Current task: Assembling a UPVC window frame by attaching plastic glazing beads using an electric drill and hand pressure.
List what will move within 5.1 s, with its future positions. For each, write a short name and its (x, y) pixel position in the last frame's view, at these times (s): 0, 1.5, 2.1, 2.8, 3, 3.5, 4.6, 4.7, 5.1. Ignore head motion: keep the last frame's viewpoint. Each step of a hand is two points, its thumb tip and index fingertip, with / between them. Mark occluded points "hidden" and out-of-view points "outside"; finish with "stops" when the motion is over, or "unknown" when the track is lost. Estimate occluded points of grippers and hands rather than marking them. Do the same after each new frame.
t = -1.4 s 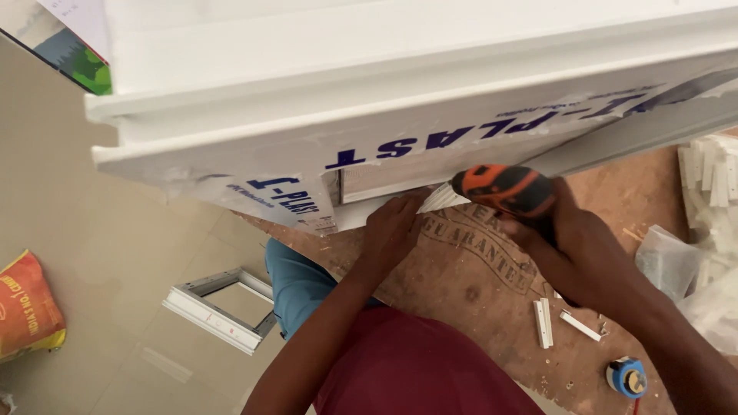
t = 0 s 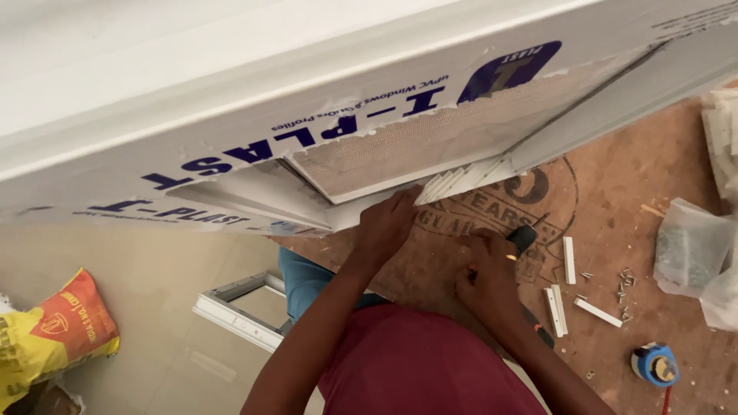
orange and black cordless drill: (507, 271) (493, 282) stops
short white plastic strip: (431, 189) (431, 187) (430, 185) (421, 192) (433, 191) (436, 192) (411, 197) stops
left hand: (416, 213)/(419, 186) (418, 211)/(420, 192) (412, 215)/(417, 189) (418, 215)/(416, 193) (420, 214)/(421, 196) (437, 205)/(430, 189) (392, 222)/(395, 190) (385, 227)/(389, 195) (381, 222)/(387, 205)
right hand: (463, 268)/(459, 239) (435, 211)/(433, 200) (424, 217)/(419, 207) (428, 209)/(424, 201) (445, 210)/(438, 196) (448, 203)/(444, 191) (448, 199)/(443, 187) (448, 198)/(443, 186) (445, 202)/(441, 189)

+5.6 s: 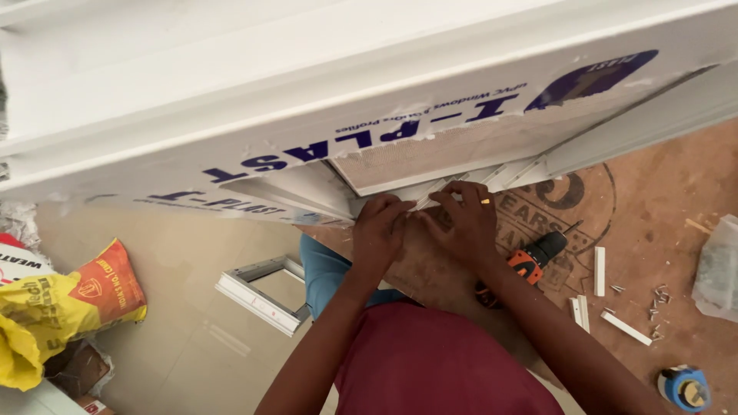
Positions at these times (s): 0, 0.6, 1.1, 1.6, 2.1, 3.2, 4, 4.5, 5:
short white plastic strip: (600, 271) (600, 271) (600, 271) (600, 271) (600, 271) (600, 271) (427, 204) (409, 195) (418, 190)
left hand: (405, 214)/(412, 202) (413, 211)/(417, 197) (411, 209)/(417, 197) (412, 208)/(417, 196) (411, 211)/(412, 193) (410, 208)/(411, 203) (402, 223)/(393, 193) (389, 214)/(392, 199) (394, 208)/(400, 187)
right hand: (423, 214)/(432, 195) (429, 207)/(452, 186) (429, 210)/(445, 193) (430, 207)/(446, 192) (432, 211)/(434, 187) (586, 270)/(617, 249) (450, 205)/(435, 191) (431, 198)/(411, 185) (426, 206)/(439, 175)

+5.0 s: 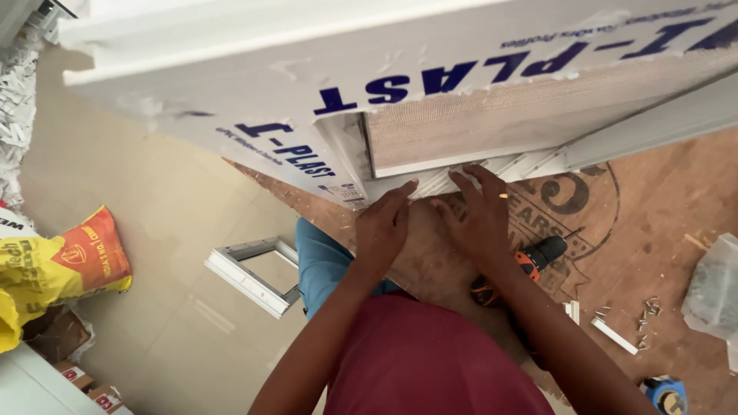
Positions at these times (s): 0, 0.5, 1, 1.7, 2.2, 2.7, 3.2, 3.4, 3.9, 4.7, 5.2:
left hand: (405, 202)/(414, 182) (406, 208)/(418, 193) (410, 202)/(410, 179) (408, 224)/(403, 206) (403, 204)/(406, 192) (402, 200)/(404, 192) (403, 202)/(405, 194) (403, 204)/(404, 193) (410, 205)/(408, 194) (410, 200)/(405, 206) (409, 203)/(405, 199)
right hand: (437, 204)/(453, 173) (440, 203)/(447, 174) (427, 202)/(450, 176) (426, 199)/(451, 176) (431, 202)/(449, 176) (432, 200)/(449, 174) (440, 204)/(449, 176) (417, 204)/(440, 179) (423, 200)/(442, 181) (492, 249)/(509, 220) (529, 310)/(574, 278)

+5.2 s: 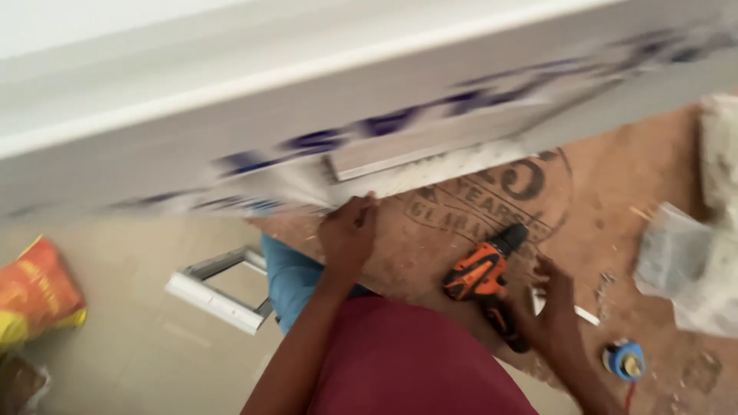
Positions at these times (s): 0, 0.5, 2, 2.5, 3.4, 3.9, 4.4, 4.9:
orange and black cordless drill: (484, 277) (484, 277) (484, 277) (484, 277) (483, 243) (430, 191) (421, 192) (428, 185)
small metal screw: hidden (624, 278) (540, 211) (542, 207) (442, 200) (363, 194) stops
right hand: (504, 294)/(542, 258) (628, 290)/(627, 276) (556, 203)/(553, 189) (554, 223)/(564, 206) (482, 278)/(515, 251) (433, 219)/(457, 192) (423, 218)/(445, 186) (428, 211)/(449, 178)

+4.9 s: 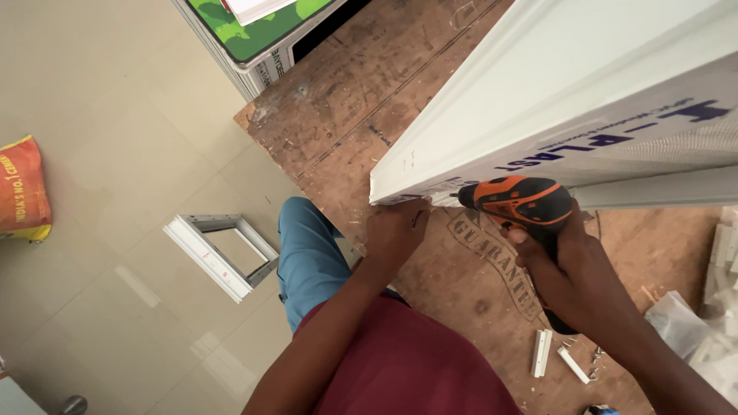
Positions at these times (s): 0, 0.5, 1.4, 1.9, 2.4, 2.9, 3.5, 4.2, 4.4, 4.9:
orange and black cordless drill: (526, 209) (521, 211) (496, 218) (496, 208) (496, 207) (493, 207) (543, 242) (501, 320) (495, 327) (495, 327)
short white plastic strip: hidden hidden hidden hidden hidden hidden (445, 195) (455, 199) (457, 201) (468, 197)
left hand: (429, 206)/(425, 207) (429, 206)/(424, 208) (428, 210)/(427, 204) (427, 208)/(428, 201) (426, 209)/(427, 201) (424, 208)/(426, 202) (429, 213)/(428, 193) (434, 219)/(434, 200) (435, 221)/(436, 202) (440, 217)/(447, 197)
right hand: (516, 232)/(538, 210) (509, 232)/(531, 215) (490, 247)/(525, 216) (494, 237)/(530, 196) (486, 232)/(516, 200) (491, 232)/(517, 201) (554, 282)/(579, 253) (517, 349)/(544, 330) (618, 372)/(623, 363) (605, 383)/(611, 381)

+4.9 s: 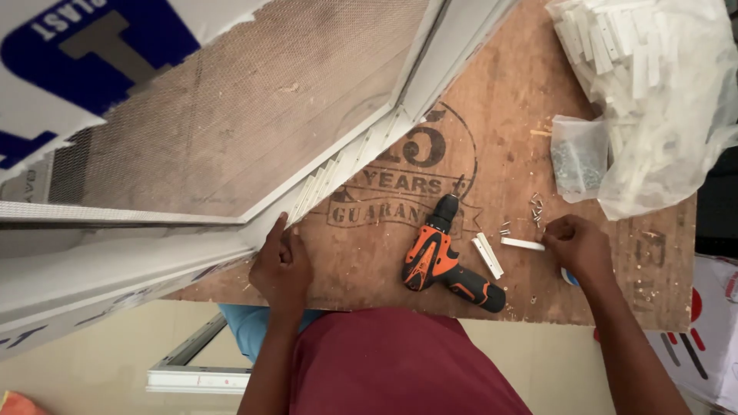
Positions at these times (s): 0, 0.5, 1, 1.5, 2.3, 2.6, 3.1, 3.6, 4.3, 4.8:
orange and black cordless drill: (437, 261) (437, 261) (437, 261) (437, 261) (434, 254) (394, 209) (327, 183) (320, 180) stops
short white plastic strip: (301, 199) (306, 195) (304, 200) (307, 195) (299, 204) (297, 205) (291, 213) stops
small metal screw: (543, 236) (498, 182) (457, 181) (458, 186) hidden hidden hidden hidden hidden hidden
left hand: (293, 234)/(281, 216) (300, 229)/(294, 211) (302, 223)/(295, 208) (304, 223)/(295, 206) (309, 224)/(288, 195) (308, 222)/(287, 198) (303, 223)/(282, 199) stops
right hand: (546, 236)/(551, 230) (502, 185)/(499, 177) (465, 173)/(465, 168) (463, 183)/(460, 174) (424, 295)/(434, 239) (371, 263)/(389, 221) (295, 237)/(312, 201) (283, 230)/(307, 201) (288, 230)/(314, 196) (285, 229)/(314, 199)

